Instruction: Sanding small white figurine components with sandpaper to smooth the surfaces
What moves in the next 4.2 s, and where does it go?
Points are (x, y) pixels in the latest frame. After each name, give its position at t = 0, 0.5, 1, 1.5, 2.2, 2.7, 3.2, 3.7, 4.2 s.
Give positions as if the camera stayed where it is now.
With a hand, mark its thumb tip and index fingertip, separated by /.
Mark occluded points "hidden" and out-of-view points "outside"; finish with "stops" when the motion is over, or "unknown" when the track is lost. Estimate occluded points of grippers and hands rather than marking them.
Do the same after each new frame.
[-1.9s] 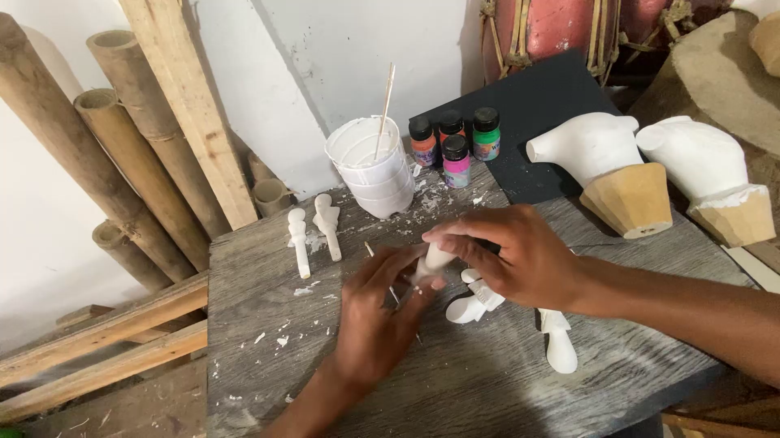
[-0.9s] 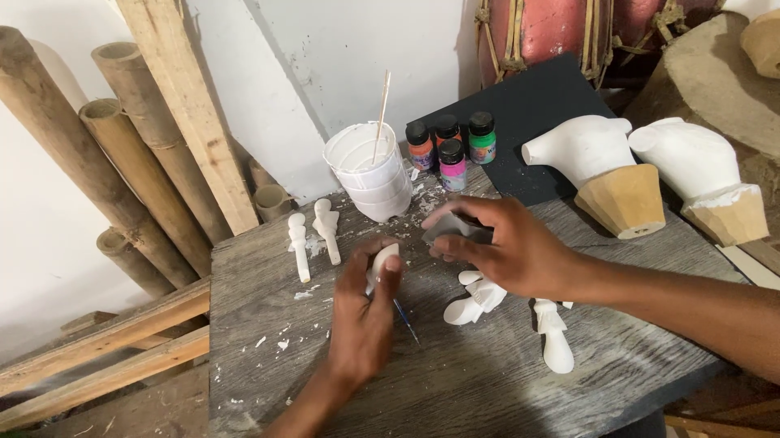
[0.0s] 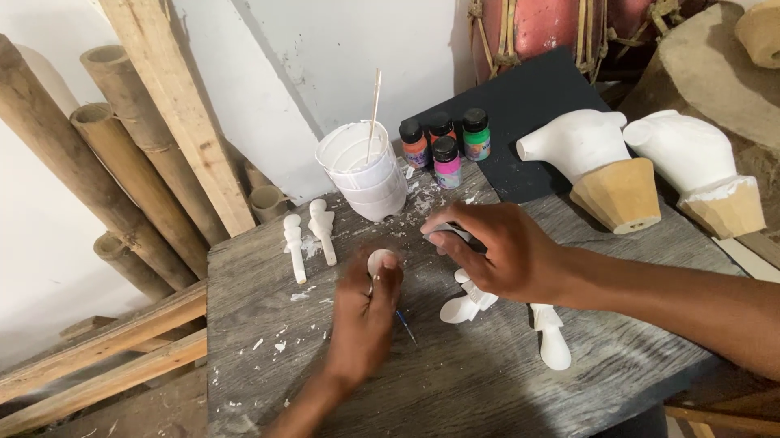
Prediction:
white figurine arm piece with rounded end: (383, 273) (394, 278) (393, 271) (413, 266) (424, 278) stops
gray sandpaper piece: (450, 231) (453, 232) (446, 250) (453, 251) (450, 250) (447, 252) (447, 247) (445, 253) (447, 244)
left hand: (386, 254)/(397, 275) (393, 260)/(399, 227) (389, 251)/(388, 241) (416, 267)/(415, 239) (427, 280)/(426, 245) stops
right hand: (439, 237)/(427, 231) (437, 242)/(434, 234) (432, 257)/(426, 249) (424, 267)/(423, 239) (425, 267)/(437, 261) (423, 268)/(433, 260) (421, 263)/(431, 261) (421, 268)/(434, 263) (426, 253)/(436, 250)

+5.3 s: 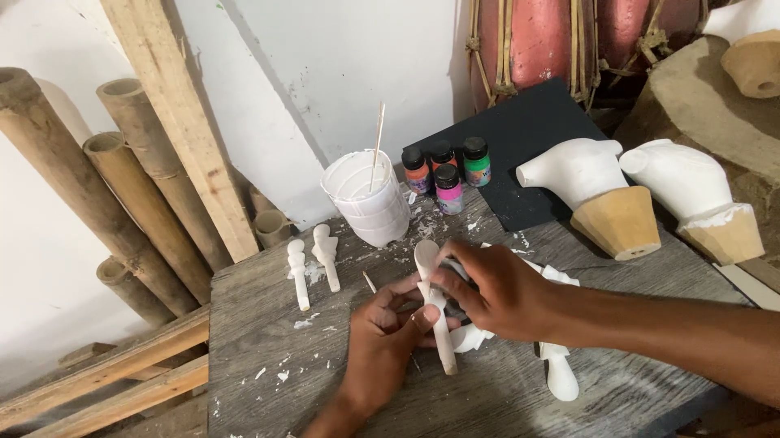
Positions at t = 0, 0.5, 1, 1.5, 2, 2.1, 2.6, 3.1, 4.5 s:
white figurine arm piece with rounded end: (434, 303) (435, 305) (435, 301) (425, 298) (420, 292) (420, 292) (423, 292) (401, 283) (413, 286)
gray sandpaper piece: (453, 270) (449, 277) (451, 276) (459, 247) (448, 265) (442, 256) (468, 268) (423, 284) (446, 284)
left hand: (434, 311)/(427, 278) (436, 315)/(430, 282) (435, 313)/(429, 279) (428, 302)/(434, 325) (423, 296)/(413, 272) (421, 298)/(413, 273) (425, 297)/(415, 271) (403, 290)/(409, 298) (417, 297)/(401, 266)
right hand: (436, 278)/(444, 276) (426, 293)/(426, 253) (420, 298)/(424, 256) (438, 252)/(432, 231) (446, 268)/(427, 251) (437, 265)/(437, 251) (442, 276)/(467, 262) (434, 299)/(415, 296) (425, 305)/(435, 281)

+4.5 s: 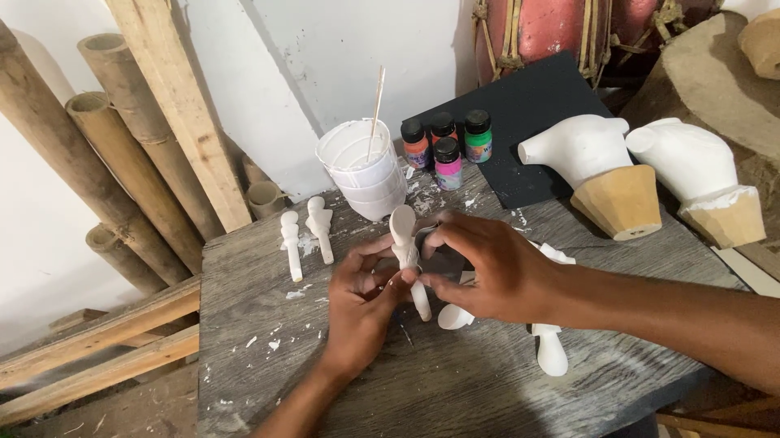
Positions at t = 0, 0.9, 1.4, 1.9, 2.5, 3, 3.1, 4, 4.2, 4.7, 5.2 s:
white figurine arm piece with rounded end: (409, 260) (412, 262) (410, 259) (407, 264) (403, 268) (408, 271) (408, 268) (419, 283) (423, 291) (428, 276) (419, 278)
gray sandpaper piece: (444, 259) (447, 276) (439, 267) (439, 261) (439, 247) (442, 257) (446, 256) (438, 242) (431, 249) (444, 235) (436, 241)
white figurine arm piece with flared cuff: (458, 315) (458, 315) (458, 315) (478, 322) (465, 318) stops
left hand: (413, 271)/(398, 240) (414, 269)/(407, 237) (414, 272)/(407, 238) (406, 271)/(407, 259) (406, 266)/(402, 263) (410, 269)/(409, 269) (409, 270)/(408, 267) (429, 284)/(408, 255) (435, 289)/(413, 259) (441, 291)/(434, 259) (425, 276)/(430, 260)
right hand: (420, 280)/(432, 256) (430, 286)/(429, 266) (421, 277)/(435, 230) (419, 272)/(432, 249) (424, 274)/(431, 201) (419, 282)/(440, 269) (420, 280)/(427, 267) (421, 269)/(427, 234) (420, 278)/(416, 226) (434, 254)/(424, 233) (425, 261)/(414, 210)

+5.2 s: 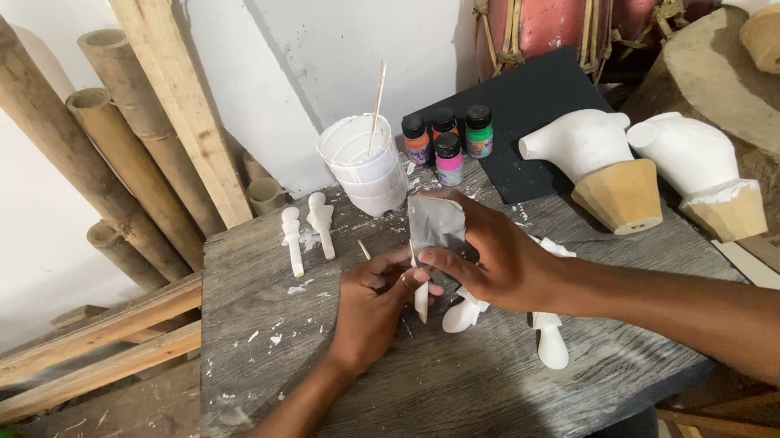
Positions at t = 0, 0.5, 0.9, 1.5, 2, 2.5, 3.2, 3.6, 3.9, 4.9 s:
left hand: (427, 270)/(432, 255) (428, 273)/(442, 256) (429, 273)/(440, 250) (428, 275)/(441, 281) (432, 278)/(446, 266) (435, 280)/(446, 260) (438, 279)/(443, 269) (444, 283)/(441, 267) (448, 286)/(448, 270) (442, 283)/(428, 273)
right hand: (427, 255)/(416, 204) (425, 254)/(436, 258) (430, 246)/(435, 250) (431, 235)/(445, 248) (425, 259)/(422, 208) (428, 248)/(420, 222) (421, 251)/(418, 230) (427, 250)/(430, 238) (433, 241)/(446, 248) (424, 263)/(402, 211)

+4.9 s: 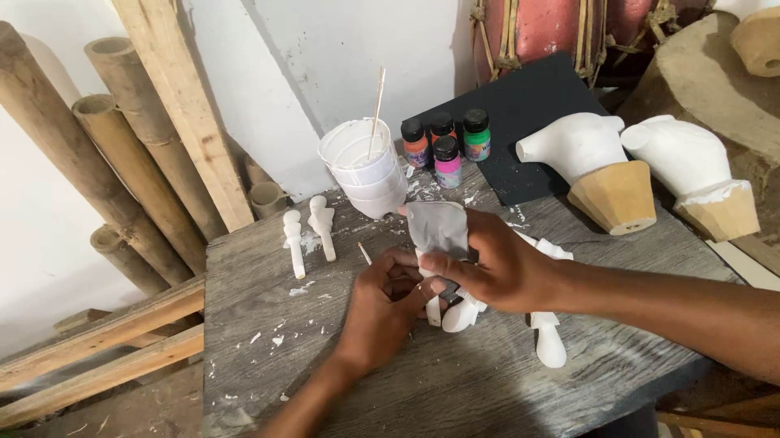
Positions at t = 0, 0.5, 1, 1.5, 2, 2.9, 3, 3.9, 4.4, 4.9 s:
gray sandpaper piece: (439, 236) (430, 239) (431, 240) (429, 235) (425, 240) (424, 243) (424, 239) stops
right hand: (422, 261)/(401, 211) (419, 260)/(415, 213) (424, 254)/(425, 231) (428, 252)/(441, 239) (425, 254)/(428, 234) (422, 264)/(421, 231) (426, 249)/(418, 210) (429, 246)/(417, 211) stops

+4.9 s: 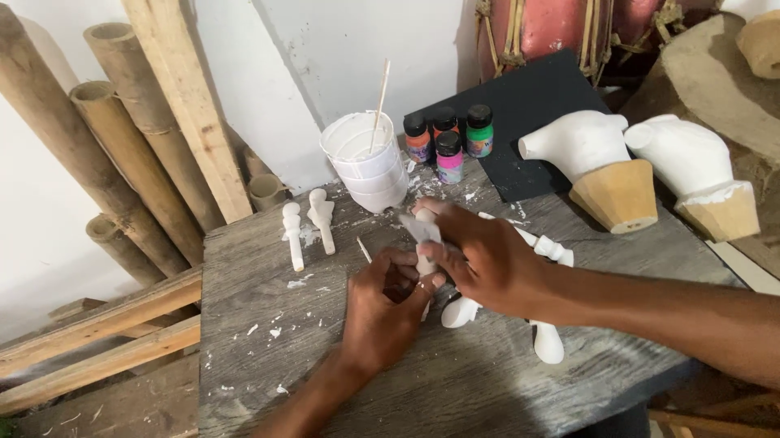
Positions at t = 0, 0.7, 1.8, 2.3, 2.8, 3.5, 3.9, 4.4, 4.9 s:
white figurine arm piece with rounded end: (427, 263) (425, 254) (426, 252) (429, 267) (429, 263) (427, 257) (422, 244) (417, 259) (418, 258)
gray sandpaper piece: (423, 231) (415, 244) (414, 247) (434, 232) (443, 230) (456, 214) (461, 202) (431, 238) (431, 232)
left hand: (439, 279)/(423, 271) (435, 278)/(423, 271) (435, 281)/(419, 274) (442, 280)/(418, 273) (445, 280)/(418, 273) (436, 272)/(421, 257) (418, 261)/(421, 246) (432, 274)/(417, 265) (434, 275)/(418, 267)
right hand: (425, 243)/(417, 212) (422, 257)/(430, 245) (421, 261)/(425, 246) (424, 250)/(417, 205) (428, 242)/(421, 209) (430, 234)/(424, 215) (433, 226)/(417, 195) (422, 253)/(428, 233) (427, 246)/(420, 232)

